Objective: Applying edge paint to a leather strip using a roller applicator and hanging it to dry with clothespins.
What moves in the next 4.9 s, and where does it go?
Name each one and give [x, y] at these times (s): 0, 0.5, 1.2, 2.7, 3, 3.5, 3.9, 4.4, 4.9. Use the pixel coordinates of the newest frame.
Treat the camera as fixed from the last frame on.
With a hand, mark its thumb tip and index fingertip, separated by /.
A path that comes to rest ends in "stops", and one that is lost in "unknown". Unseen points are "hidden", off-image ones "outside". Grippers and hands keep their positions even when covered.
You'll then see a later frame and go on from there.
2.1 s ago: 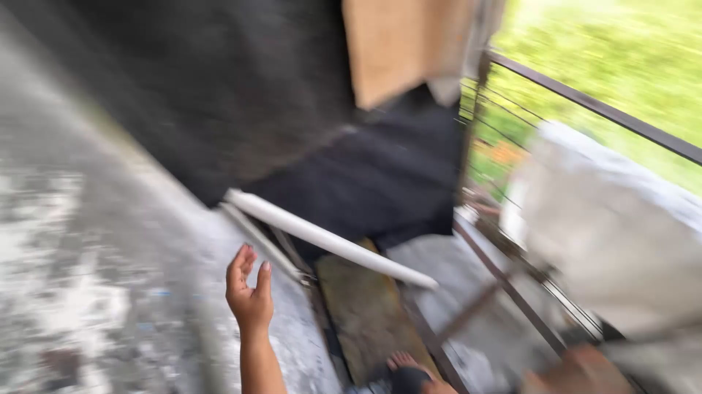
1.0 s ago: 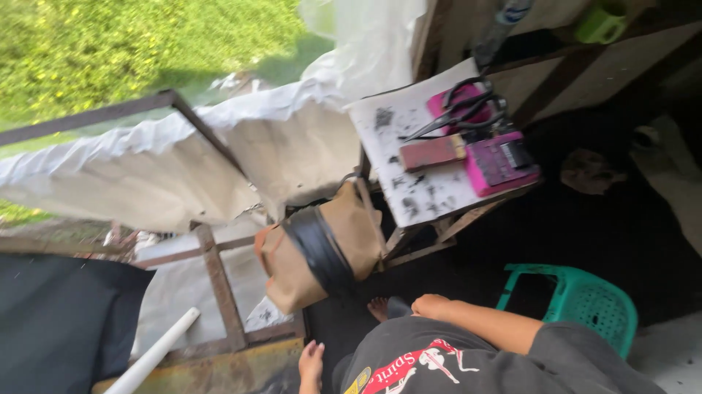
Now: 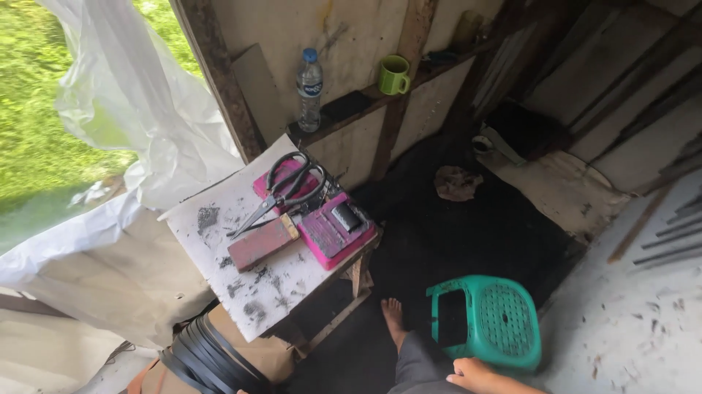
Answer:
black leather strip: hidden [251, 369] [345, 341] [360, 309] [361, 308] [363, 303] [363, 299] [360, 310] [335, 345]
left hand: [245, 361]/[230, 366] [274, 368]/[265, 373] [334, 347]/[326, 336] [279, 372]/[270, 350] [289, 368]/[273, 352] [290, 375]/[279, 365] [274, 385]/[257, 369] [337, 327]/[321, 308] [326, 350]/[304, 336]
right hand: [445, 377]/[459, 377] [416, 276]/[422, 274] [395, 309]/[382, 317] [474, 240]/[462, 227] [471, 226]/[466, 215] [462, 210]/[465, 201] [462, 208]/[461, 206] [432, 284]/[433, 281] [286, 243]/[274, 224]

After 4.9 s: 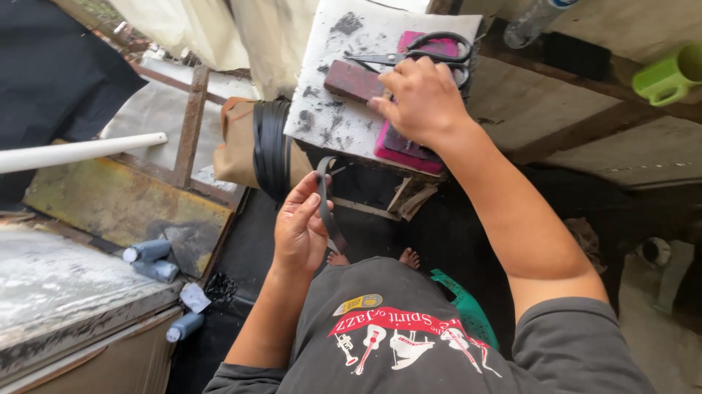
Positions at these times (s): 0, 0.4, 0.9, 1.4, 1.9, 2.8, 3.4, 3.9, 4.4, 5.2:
black leather strip: [325, 202] [326, 223] [347, 213] [354, 220] [352, 227] [324, 218] [325, 225] [335, 252] [340, 251] [352, 209]
reddish-brown sanding block: [358, 84] [356, 75] [346, 251] [350, 258] [340, 294] [375, 199] [370, 193] [342, 205] [343, 204] [347, 242]
left hand: [316, 197]/[316, 175] [322, 217]/[319, 185] [334, 236]/[339, 191] [346, 257]/[347, 215] [344, 244]/[342, 199] [329, 230]/[304, 195] [318, 229]/[301, 201] [334, 249]/[322, 203] [334, 263]/[329, 213] [341, 260]/[342, 200]
right hand: [374, 105]/[383, 83] [364, 104]/[374, 74] [369, 256]/[367, 230] [375, 262]/[371, 239] [366, 292]/[357, 262] [395, 217]/[371, 187] [375, 225]/[385, 180] [356, 247]/[357, 208] [361, 248]/[356, 220] [369, 263]/[364, 232]

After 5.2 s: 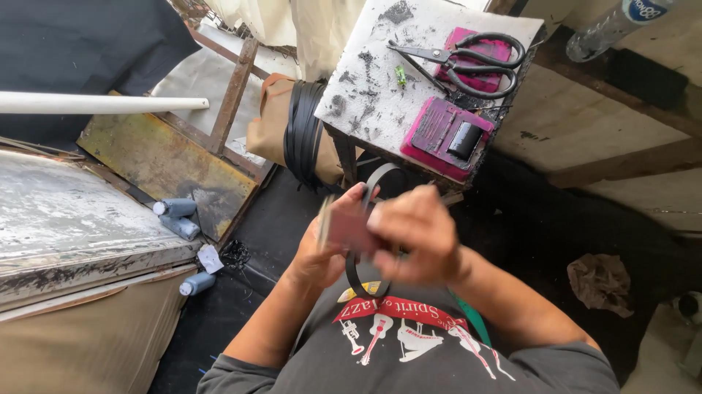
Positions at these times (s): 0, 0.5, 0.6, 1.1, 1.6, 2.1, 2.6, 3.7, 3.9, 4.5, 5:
black leather strip: [367, 197] [373, 198] [372, 196] [371, 203] [369, 213] [344, 217] [328, 201] [250, 185] [257, 186] [323, 180] [366, 187]
reddish-brown sanding block: [353, 227] [355, 224] [356, 222] [353, 236] [345, 264] [414, 224] [429, 260] [372, 76] [378, 79] stops
left hand: [347, 245]/[360, 187] [359, 245]/[365, 190] [361, 243]/[366, 195] [363, 241]/[368, 195] [350, 243]/[367, 188] [340, 217]/[344, 165] [295, 164]/[280, 119] [243, 193]/[224, 161] [237, 176]/[215, 145] [237, 145]/[219, 123] [300, 178]/[293, 167]
right hand: [372, 252]/[373, 221] [375, 251]/[374, 219] [377, 237]/[376, 208] [377, 242]/[374, 216] [370, 266]/[368, 237] [434, 255]/[399, 212] [463, 291]/[416, 249] [344, 126]/[353, 89] [297, 230]/[284, 223] [434, 236]/[427, 224] [448, 264]/[447, 238]

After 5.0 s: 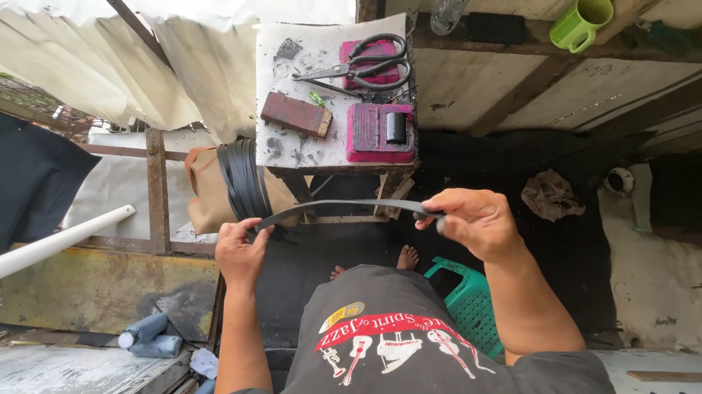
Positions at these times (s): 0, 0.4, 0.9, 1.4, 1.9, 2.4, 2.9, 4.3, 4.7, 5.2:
black leather strip: [335, 202] [336, 200] [365, 168] [364, 155] [319, 123] [356, 121] [355, 122] [399, 121] stops
left hand: [268, 227]/[257, 220] [250, 213]/[240, 204] [314, 177]/[311, 141] [314, 168]/[302, 147] [257, 131]/[255, 119] [337, 124]/[338, 118] [332, 122]/[335, 120] [381, 121]/[383, 120] stops
right hand: [438, 226]/[426, 206] [447, 187]/[439, 181] [461, 169]/[457, 168] [452, 146]/[451, 149] [398, 127]/[394, 128] [396, 116]/[392, 117] [392, 117]/[389, 120] [482, 115]/[476, 118] [498, 114]/[492, 105] [430, 114]/[421, 117]

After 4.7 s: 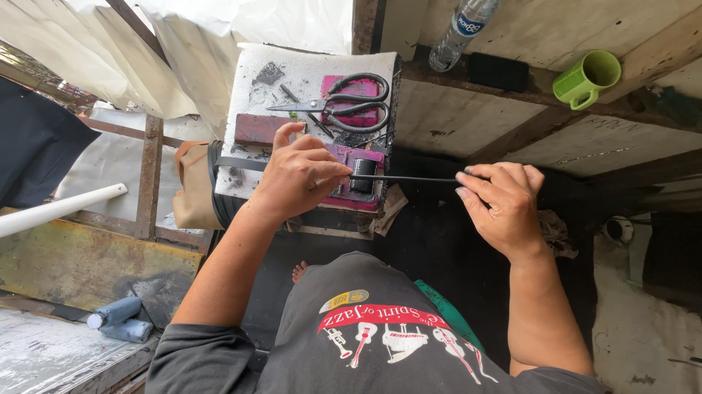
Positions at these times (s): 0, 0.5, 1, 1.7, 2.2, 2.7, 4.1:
black leather strip: [367, 177] [361, 177] [309, 172] [361, 177] [383, 185] [375, 182] [368, 178]
left hand: [347, 174]/[347, 175] [346, 175]/[347, 174] [275, 165]/[279, 165] [341, 170]/[343, 172] [367, 177]/[368, 178] [361, 180]/[362, 178] [347, 175]/[351, 174]
right hand: [463, 186]/[458, 177] [392, 176]/[383, 178] [370, 175]/[358, 178] [436, 185]/[427, 189] [448, 191]/[445, 187] [401, 182]/[396, 184] [447, 186]/[438, 187]

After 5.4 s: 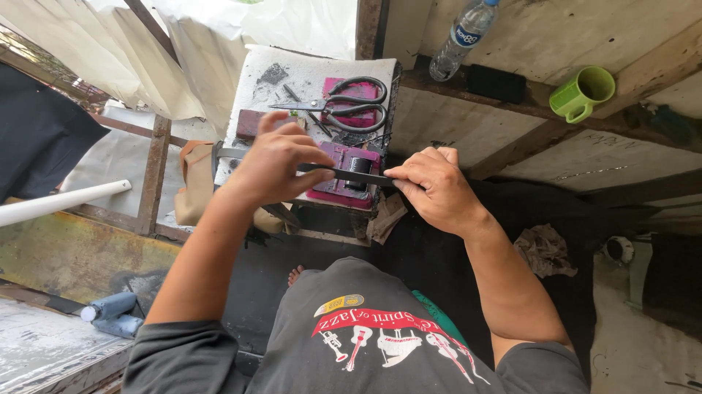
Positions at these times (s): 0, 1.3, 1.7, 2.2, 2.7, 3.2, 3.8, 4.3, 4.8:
black leather strip: [346, 175] [356, 175] [378, 182] [394, 185] [331, 170] [308, 165] [347, 172] [374, 177] [390, 180]
left hand: [332, 173]/[332, 166] [340, 170]/[339, 169] [365, 176]/[365, 175] [386, 180]/[386, 176] [292, 165]/[294, 160] [270, 157]/[272, 156] [327, 166]/[328, 165] [362, 172]/[362, 171] [377, 175]/[378, 171]
right hand: [395, 179]/[387, 177] [436, 188]/[425, 190] [454, 191]/[448, 190] [424, 188]/[416, 182] [396, 175]/[388, 175] [375, 172]/[361, 173] [438, 183]/[422, 186] [461, 187]/[452, 187] [428, 184]/[417, 180]

